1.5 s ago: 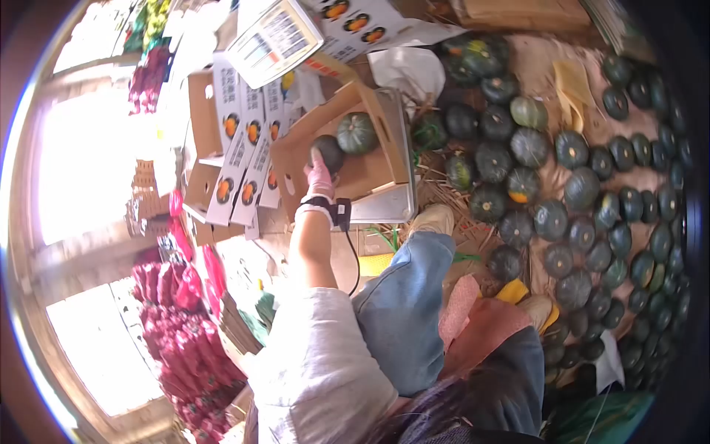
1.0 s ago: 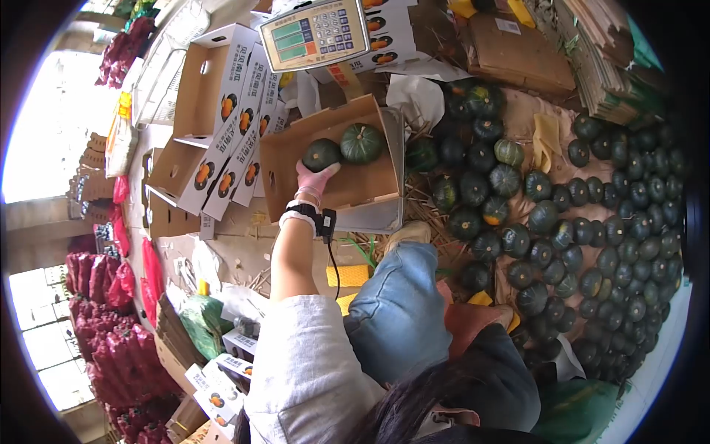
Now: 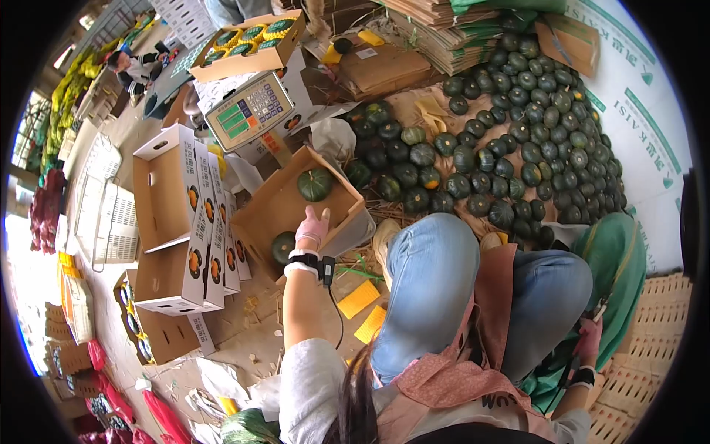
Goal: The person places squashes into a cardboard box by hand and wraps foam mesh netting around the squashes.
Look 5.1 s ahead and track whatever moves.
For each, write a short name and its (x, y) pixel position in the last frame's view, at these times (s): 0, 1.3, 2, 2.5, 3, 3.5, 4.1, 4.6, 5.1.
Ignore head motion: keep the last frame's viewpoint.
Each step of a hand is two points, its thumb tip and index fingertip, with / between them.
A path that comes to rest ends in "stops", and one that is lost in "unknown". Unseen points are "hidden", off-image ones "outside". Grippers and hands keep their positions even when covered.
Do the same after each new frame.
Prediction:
green squash with yellow patch: (378, 113) (375, 108) (314, 135) (317, 210) (320, 214) stops
dark green squash: hidden hidden (378, 108) (378, 108) (378, 108) (379, 110) (376, 112) (349, 126) (289, 199)
red-handled pruning shears: (597, 315) (503, 185) (509, 193) (503, 198) (499, 191) (505, 185) (506, 184) (506, 187) (506, 193)
left hand: (327, 210)/(308, 208) (387, 126)/(386, 109) (299, 126)/(312, 122) (330, 213)/(310, 195) (389, 126)/(376, 109) (392, 114)/(370, 100) (365, 105)/(368, 105) (338, 117)/(341, 115) (305, 184)/(301, 190)
right hand: (585, 321)/(589, 306) (507, 188)/(495, 199) (513, 200)/(501, 210) (507, 202)/(499, 212) (504, 196)/(496, 206) (509, 189)/(499, 200) (509, 189)/(498, 197) (513, 191)/(501, 204) (512, 198)/(498, 208)

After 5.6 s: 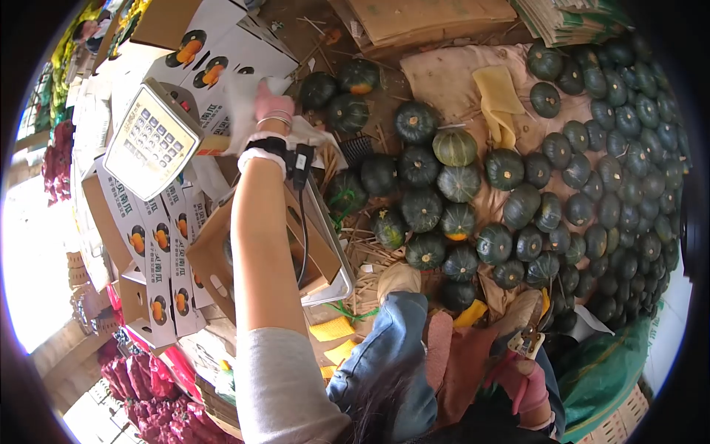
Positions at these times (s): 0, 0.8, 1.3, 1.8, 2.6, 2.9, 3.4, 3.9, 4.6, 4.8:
green squash with yellow patch: (283, 272) (283, 272) (283, 272) (283, 272) (283, 272) (283, 272) (283, 272) (284, 261) (294, 262) hidden
dark green squash: (317, 90) (321, 89) (329, 318) (233, 294) (210, 263) stops
red-handled pruning shears: (527, 343) (528, 345) (505, 410) (530, 391) (511, 385) (519, 378) (448, 436) (454, 437) outside hidden
white paper sheet: (253, 98) (297, 55) stops
left hand: (285, 94)/(268, 76) (333, 90)/(315, 71) (276, 306)/(334, 314) (211, 308)/(221, 284) (219, 313)/(198, 303) (224, 318)/(204, 310) (297, 307)/(279, 287) (283, 274)/(254, 238) (280, 265)/(285, 259) (380, 248)/(380, 232)
right hand: (522, 363)/(504, 353) (511, 369)/(504, 356) (475, 420)/(486, 412) (513, 394)/(521, 385) (495, 392)/(503, 385) (506, 384)/(508, 379) (451, 443)/(438, 430) (453, 442)/(442, 430) outside outside

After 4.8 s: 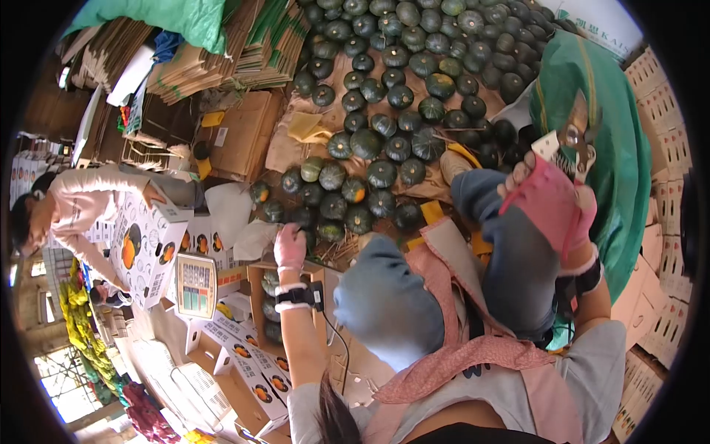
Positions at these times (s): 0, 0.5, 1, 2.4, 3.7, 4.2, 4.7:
large green squash: (366, 144) (366, 144) (365, 149) (298, 308) (297, 315) stops
red-handled pruning shears: (572, 150) (537, 116) (548, 128) hidden hidden hidden hidden
left hand: (302, 232)/(297, 227) (373, 137)/(350, 128) (368, 144)/(352, 137) (296, 306)/(286, 309) (288, 347)/(267, 351) (276, 334)/(265, 330) (272, 333)/(261, 327)
right hand: (578, 193)/(526, 160) (570, 141)/(521, 137) (581, 144)/(549, 143) (439, 218)/(428, 231) (328, 257)/(322, 240) (331, 266)/(323, 253) (339, 265)/(332, 253)

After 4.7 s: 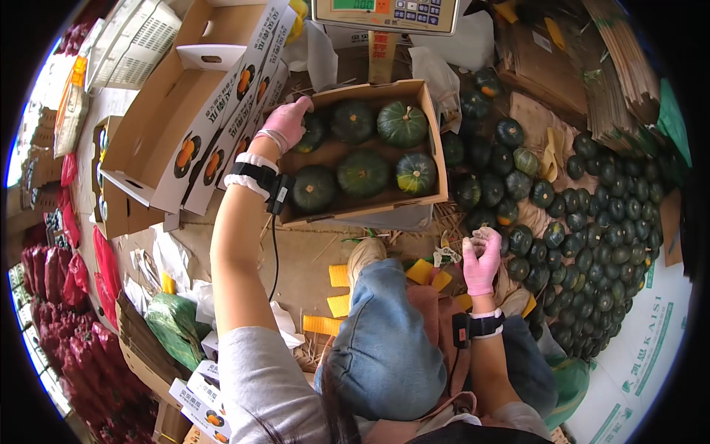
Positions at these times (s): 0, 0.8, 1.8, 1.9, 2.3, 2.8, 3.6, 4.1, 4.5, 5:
dark green squash: (352, 121) (352, 121) (352, 121) (352, 121) (352, 121) (352, 121) (352, 121) (352, 121) (350, 134) (356, 177)
yellow foam mesh sleeve: (420, 272) (420, 272) (480, 256) (477, 246) (422, 248) (396, 207) (397, 241) (392, 236) (357, 132) (360, 187)
left hand: (301, 127)/(307, 107) (237, 185)/(224, 173) (307, 264)/(293, 248) (346, 285)/(340, 270) (422, 294)/(430, 271) (381, 247)/(391, 216) (385, 255)/(384, 242) (356, 219)/(374, 226) (352, 108)/(347, 109) (339, 177)/(334, 171)
right hand: (466, 240)/(479, 228) (449, 265)/(450, 257) (481, 278)/(485, 272) (474, 291)/(481, 292) (433, 316)/(441, 276) (410, 233)/(429, 219) (404, 239)/(400, 222) (432, 189)/(414, 183) (367, 118)/(359, 116) (375, 170)/(379, 163)

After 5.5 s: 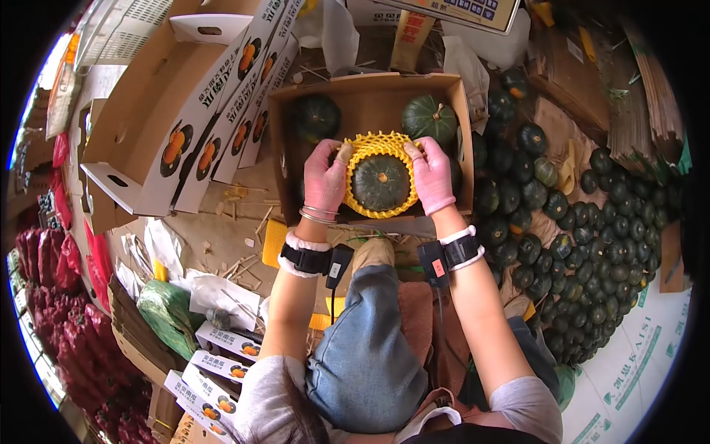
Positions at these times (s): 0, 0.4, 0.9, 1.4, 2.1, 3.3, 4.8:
dark green squash: (380, 181) (379, 182) (382, 179) (367, 117) stops
yellow foam mesh sleeve: (379, 169) (378, 177) (382, 178) (366, 115) stops
yellow foam mesh sleeve: (274, 243) (274, 243) (274, 243) (274, 243) (276, 242) (529, 255) (420, 296)
yellow foam mesh sleeve: hidden hidden hidden hidden (478, 300) hidden (484, 203)
left hand: (351, 148)/(347, 148) (368, 181)/(363, 155) (376, 216)/(364, 144) (347, 145)/(350, 89) (280, 233)/(264, 230) (513, 269)/(511, 258) (400, 262)/(419, 270)
right hand: (406, 144)/(410, 149) (415, 187)/(410, 166) (419, 173)/(413, 149) (426, 157)/(422, 146) (465, 296)/(462, 305) (521, 262)/(542, 257) (464, 293)/(443, 279)

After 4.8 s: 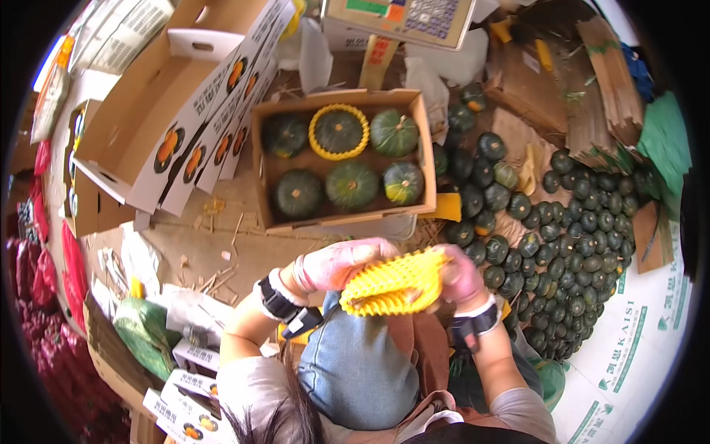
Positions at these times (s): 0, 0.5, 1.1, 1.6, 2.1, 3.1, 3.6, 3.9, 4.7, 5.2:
dark green squash: (298, 192) (298, 192) (298, 192) (298, 192) (308, 190) (333, 186) (385, 186) stops
large green squash: (352, 184) (353, 198) (345, 133) (351, 144) (358, 193) (337, 188) stops
yellow foam mesh sleeve: (394, 283) (355, 196) (345, 122) (349, 142) (358, 198) (336, 188) stops
yellow foam mesh sleeve: (446, 206) (446, 206) (446, 206) (446, 206) (446, 206) (457, 211) (440, 212) (442, 215) (432, 253) (400, 272)
left hand: (372, 246)/(390, 257) (347, 176)/(343, 169) (319, 105)/(317, 103) (326, 128)/(315, 107) (346, 230)/(347, 153) (345, 204)/(353, 159) (451, 277)/(439, 239) (434, 254)/(427, 238) (426, 257)/(424, 243) (382, 250)/(390, 259)
right hand: (434, 272)/(413, 262) (375, 176)/(370, 177) (369, 98)/(373, 98) (385, 115)/(394, 111) (393, 170)/(398, 161) (462, 228)/(472, 231) (476, 256)/(454, 249) (448, 238)/(469, 229) (432, 248)/(432, 237) (448, 257)/(425, 247)

